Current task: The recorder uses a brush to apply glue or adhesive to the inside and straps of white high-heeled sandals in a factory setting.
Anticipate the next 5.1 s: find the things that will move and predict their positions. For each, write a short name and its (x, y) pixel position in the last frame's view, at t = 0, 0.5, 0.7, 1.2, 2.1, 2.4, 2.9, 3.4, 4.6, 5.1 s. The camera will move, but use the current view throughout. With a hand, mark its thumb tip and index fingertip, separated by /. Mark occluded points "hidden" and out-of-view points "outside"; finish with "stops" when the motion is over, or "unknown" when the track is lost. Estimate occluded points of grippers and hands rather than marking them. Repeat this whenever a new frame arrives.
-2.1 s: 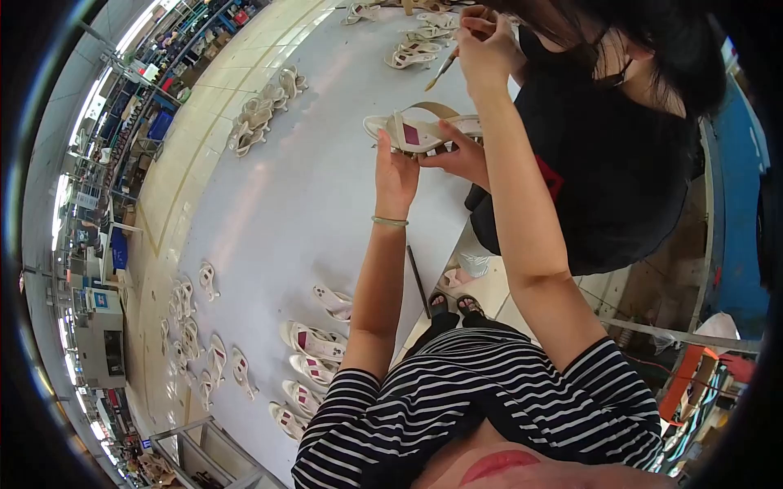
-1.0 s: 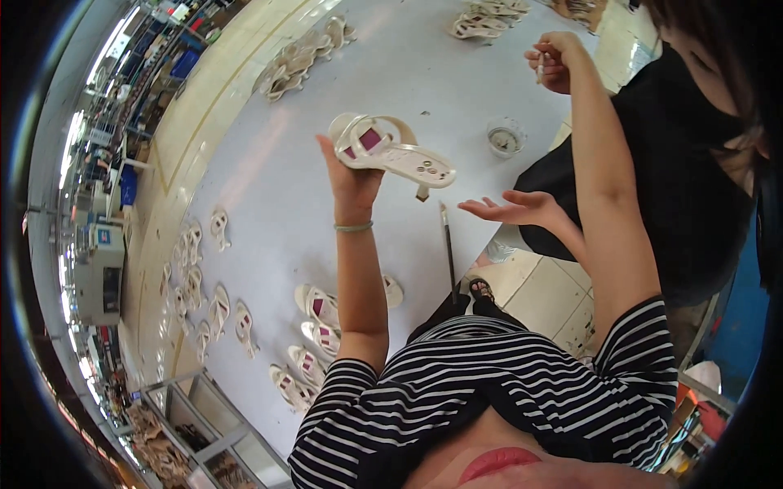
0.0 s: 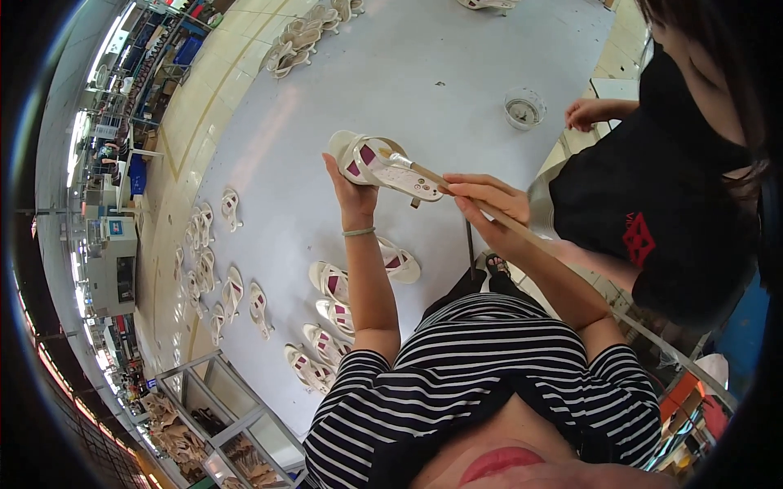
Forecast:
white high-heeled sandal: (383, 169) (401, 179) (401, 183) (402, 184) (425, 166) (427, 166) (423, 161) stops
wooden-handled glue brush: (471, 200) (548, 122) (540, 109) (537, 116) (485, 191) (488, 188) (477, 186) (472, 184) stops
left hand: (321, 156)/(355, 139) (344, 152)/(380, 150) (345, 156)/(383, 154) (349, 160)/(385, 159) (369, 132)/(415, 128) (368, 131)/(414, 128) (364, 130)/(408, 122) stops
right hand: (461, 198)/(452, 188) (537, 112)/(537, 111) (530, 105)/(531, 102) (527, 106)/(528, 108) (472, 186)/(466, 174) (474, 181)/(472, 167) (466, 177)/(465, 167) (461, 175)/(460, 165) stops

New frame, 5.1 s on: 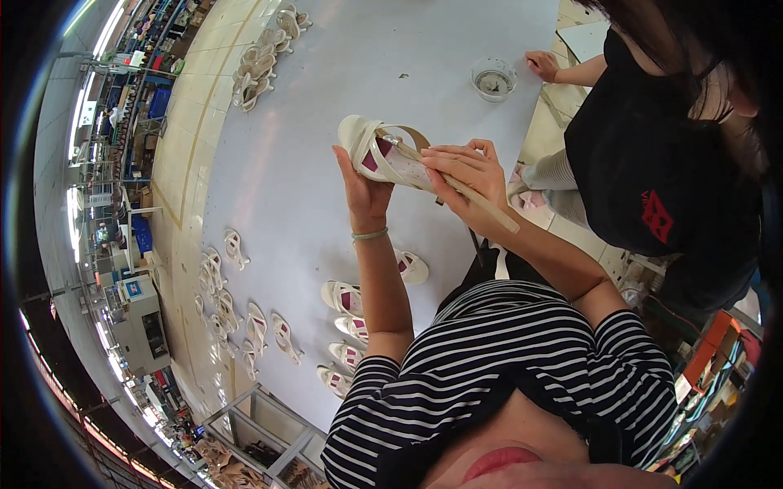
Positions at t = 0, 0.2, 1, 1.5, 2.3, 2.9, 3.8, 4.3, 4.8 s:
white high-heeled sandal: (396, 159) (397, 159) (396, 160) (395, 161) (394, 162) (393, 165) (397, 185) (397, 184) (387, 167)
wooden-handled glue brush: (445, 178) (448, 181) (446, 179) (441, 179) (443, 181) (450, 194) (449, 198) (454, 200) (484, 176)
left hand: (331, 150)/(372, 126) (332, 148)/(374, 127) (331, 150)/(369, 127) (331, 151)/(370, 129) (329, 152)/(369, 126) (330, 152)/(372, 127) (339, 149)/(389, 134) (339, 146)/(389, 133) (324, 150)/(366, 129)
right hand: (432, 171)/(429, 163) (431, 173)/(428, 164) (435, 171)/(429, 164) (430, 173)/(427, 163) (432, 174)/(427, 168) (434, 189)/(427, 182) (437, 195)/(427, 193) (438, 198)/(429, 200) (474, 176)/(466, 171)

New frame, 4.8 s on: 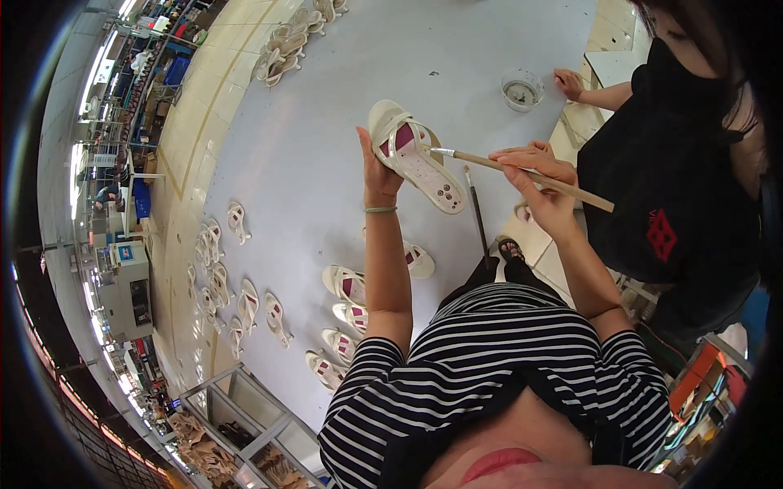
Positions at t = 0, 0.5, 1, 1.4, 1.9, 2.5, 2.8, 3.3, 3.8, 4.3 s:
white high-heeled sandal: (414, 155) (394, 141) (419, 176) (397, 156) (379, 104) (403, 86) (405, 87) (403, 90) (410, 99) (411, 116)
wooden-handled glue brush: (516, 172) (555, 149) (543, 89) (540, 82) (577, 89) (499, 117) (494, 119) (491, 136) (478, 113) (429, 87)
left hand: (355, 129)/(399, 115) (339, 123)/(373, 105) (384, 172)/(404, 161) (371, 160)/(389, 145) (336, 113)/(371, 90) (351, 83)/(393, 62) (354, 85)/(396, 65) (351, 86)/(396, 67) (359, 89)/(408, 78) (366, 92)/(417, 89)
right hand: (506, 172)/(501, 166) (569, 152)/(559, 141) (534, 87)/(534, 87) (530, 78)/(529, 80) (592, 86)/(584, 82) (514, 105)/(497, 107) (508, 107)/(492, 107) (501, 124)/(488, 125) (478, 105)/(471, 108) (429, 88)/(418, 89)

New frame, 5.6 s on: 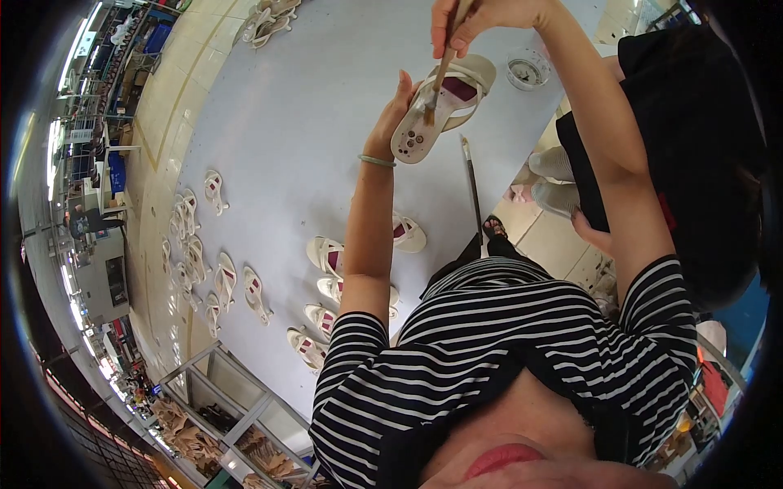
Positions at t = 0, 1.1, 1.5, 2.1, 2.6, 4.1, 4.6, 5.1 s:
white high-heeled sandal: (442, 106) (404, 134) stops
white high-heeled sandal: (401, 230) (401, 230) (390, 212) (414, 74) (484, 68) (490, 75) (493, 74) (498, 76)
wooden-handled glue brush: (451, 43) (562, 62) (542, 61) (579, 80) (573, 110) (534, 81) stops
left hand: (401, 72)/(446, 84) (370, 208)/(380, 200) (357, 227)/(360, 225) (416, 103)/(407, 74) (462, 91)/(433, 53) (477, 97)/(440, 55) stops
right hand: (457, 50)/(441, 47) (554, 55)/(555, 62) (533, 55)/(535, 56) (571, 69)/(567, 70) (559, 99)/(559, 84) (507, 69)/(504, 58) (506, 72)/(505, 60) (512, 75)/(511, 64)

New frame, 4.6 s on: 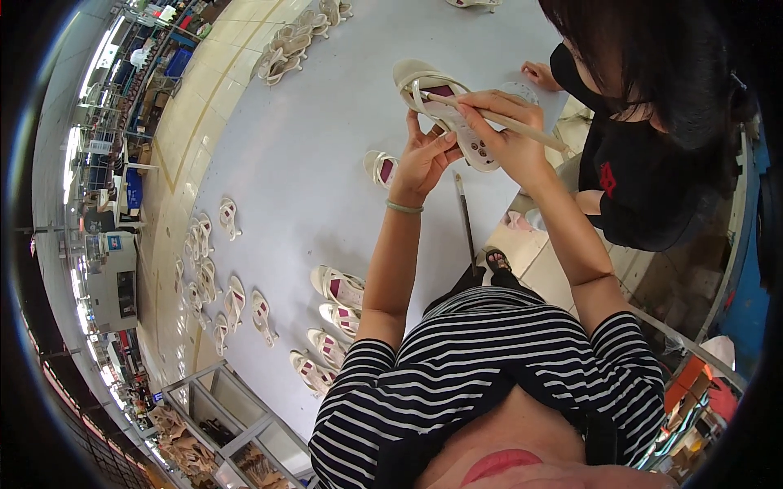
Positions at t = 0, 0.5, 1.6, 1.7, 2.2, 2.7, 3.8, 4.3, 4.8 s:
white high-heeled sandal: (447, 112) (446, 114) (438, 114) (438, 114) (435, 115) (436, 117) (445, 123) (430, 124) (373, 133)
wooden-handled glue brush: (492, 117) (494, 117) (497, 121) (496, 121) (507, 123) (497, 129) (488, 129) (541, 103) (530, 96)
left hand: (451, 134)/(422, 96) (449, 135)/(422, 97) (445, 138)/(415, 101) (445, 137)/(415, 101) (444, 141)/(413, 101) (444, 141)/(414, 101) (448, 147)/(423, 104) (434, 154)/(413, 113) (352, 148)/(374, 125)
right hand: (467, 108)/(465, 97) (472, 110)/(471, 100) (479, 111)/(480, 103) (479, 111)/(480, 104) (482, 114)/(485, 108) (473, 115)/(476, 110) (467, 127)/(462, 117) (527, 96)/(522, 98) (522, 92)/(523, 93)

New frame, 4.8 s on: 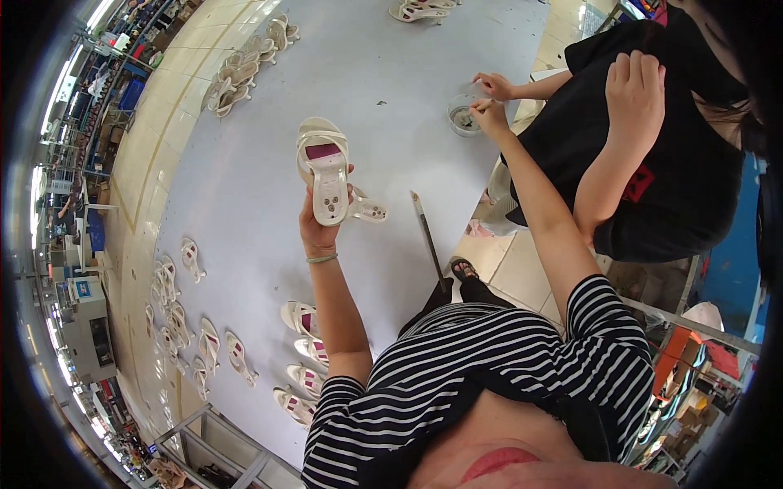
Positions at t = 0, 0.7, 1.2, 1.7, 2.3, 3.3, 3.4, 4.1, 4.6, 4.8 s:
white high-heeled sandal: (325, 169) (326, 149) (340, 128) (341, 130) (347, 139) (365, 156) (367, 157) (365, 165) (361, 173) (361, 173)
wooden-handled glue brush: (480, 109) (508, 114) (442, 160) (438, 184) (410, 142) (359, 122) (361, 120) (452, 86) (468, 121) (475, 116)
left hand: (306, 186)/(326, 159) (293, 154)/(320, 130) (300, 132)/(334, 108) (301, 134)/(331, 107) (305, 135)/(347, 119) (323, 136)/(364, 130) (324, 137)/(362, 129) (350, 166)/(372, 151) (354, 190)/(368, 180) (359, 224)/(358, 214)
right hand: (471, 106)/(472, 107) (516, 105)/(511, 103) (449, 155)/(439, 149) (436, 180)/(428, 175) (412, 142)/(401, 140) (369, 124)/(350, 127) (371, 119)/(352, 123) (468, 78)/(454, 78) (488, 122)/(477, 119) (495, 120)/(485, 118)

